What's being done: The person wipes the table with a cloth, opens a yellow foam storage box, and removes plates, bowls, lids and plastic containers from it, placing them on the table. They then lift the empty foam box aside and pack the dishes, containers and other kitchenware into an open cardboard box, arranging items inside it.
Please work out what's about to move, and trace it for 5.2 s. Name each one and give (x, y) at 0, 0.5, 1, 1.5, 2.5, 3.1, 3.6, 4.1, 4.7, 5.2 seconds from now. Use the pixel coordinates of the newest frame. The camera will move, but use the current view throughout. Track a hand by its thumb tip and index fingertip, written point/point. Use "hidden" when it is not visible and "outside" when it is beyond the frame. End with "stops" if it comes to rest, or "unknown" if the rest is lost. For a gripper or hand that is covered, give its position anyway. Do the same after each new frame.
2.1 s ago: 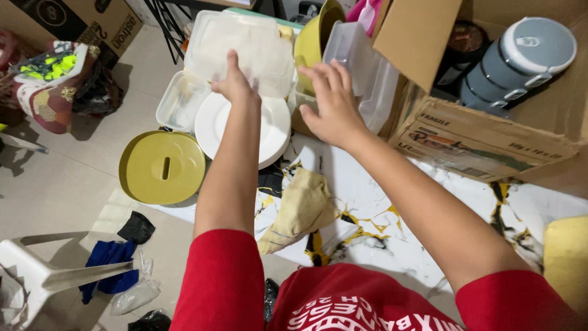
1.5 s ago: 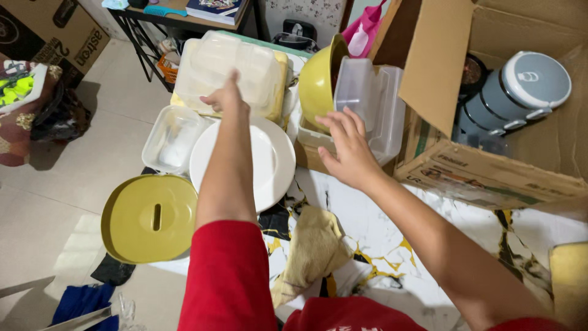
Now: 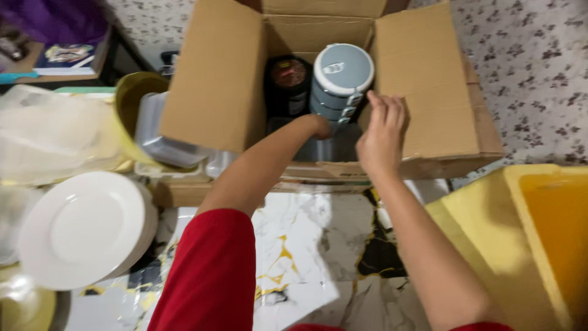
clear container with blue handle: (280, 129) (280, 129) (280, 129) (306, 141) (316, 147) (315, 112) (260, 121) outside (90, 231) (63, 241)
left hand: (329, 141)/(327, 123) (342, 170)/(339, 156) (338, 154)/(331, 136) (315, 137)/(294, 120) (316, 133)/(286, 121) (316, 83)/(283, 58) (255, 82)/(182, 51) (10, 209)/outside (72, 225)/(32, 249) (63, 200)/outside
right hand: (373, 131)/(371, 97) (378, 129)/(381, 87) (375, 130)/(380, 91) (374, 131)/(380, 92) (372, 128)/(378, 91) (370, 126)/(376, 95) (315, 106)/(318, 76) (115, 230)/(95, 193) (112, 247)/(89, 221) (125, 226)/(103, 198)

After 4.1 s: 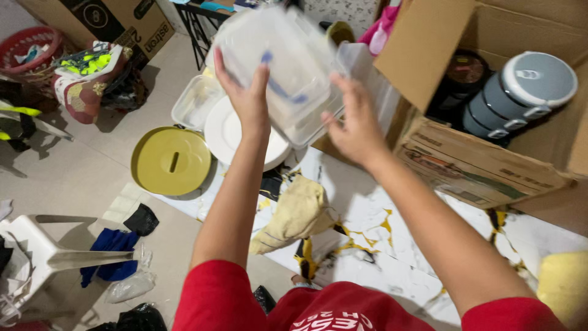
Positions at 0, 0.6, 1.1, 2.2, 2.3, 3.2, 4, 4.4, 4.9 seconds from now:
clear container with blue handle: (280, 74) (245, 126) (233, 120) stops
black-lidded jar: (459, 78) (459, 78) (459, 78) (466, 63) (466, 64) (497, 22) (490, 45) (475, 46) (283, 57)
blue-grey stacked lunch box: (519, 94) (519, 94) (519, 94) (531, 84) (537, 81) (524, 91) (494, 109) (502, 93) (399, 66)
left hand: (265, 68)/(218, 49) (235, 116)/(202, 121) (259, 88)/(211, 85) (473, 91)/(509, 44) (465, 101)/(496, 52) (486, 46)/(524, 9) (475, 86)/(494, 40) (461, 89)/(477, 45) (286, 87)/(257, 53)
right hand: (325, 114)/(335, 77) (280, 137)/(277, 109) (303, 124)/(302, 94) (522, 91)/(582, 37) (517, 93)/(577, 38) (535, 85)/(560, 53) (470, 132)/(508, 83) (500, 103)/(537, 64) (448, 95)/(483, 45)

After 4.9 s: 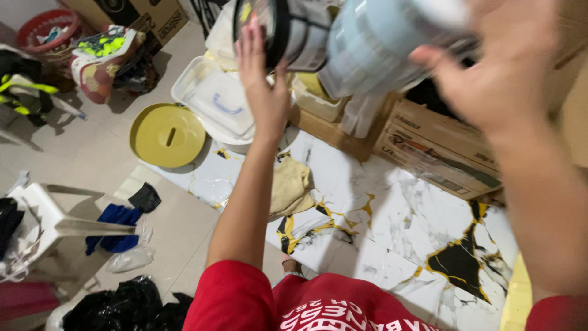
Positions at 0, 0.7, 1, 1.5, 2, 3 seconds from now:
black-lidded jar: (283, 32) (208, 151) (221, 157) (229, 152) stops
blue-grey stacked lunch box: (390, 41) (312, 116) (315, 118) (322, 111) stops
left hand: (284, 60)/(254, 24) (219, 170)/(207, 142) (227, 175)/(220, 149) (303, 113)/(295, 84) (486, 94)/(520, 80) (450, 112)/(454, 111)
right hand: (430, 66)/(461, 13) (302, 139)/(299, 111) (303, 149)/(303, 119) (433, 99)/(460, 67) (482, 144)/(502, 136) (493, 148)/(509, 138)

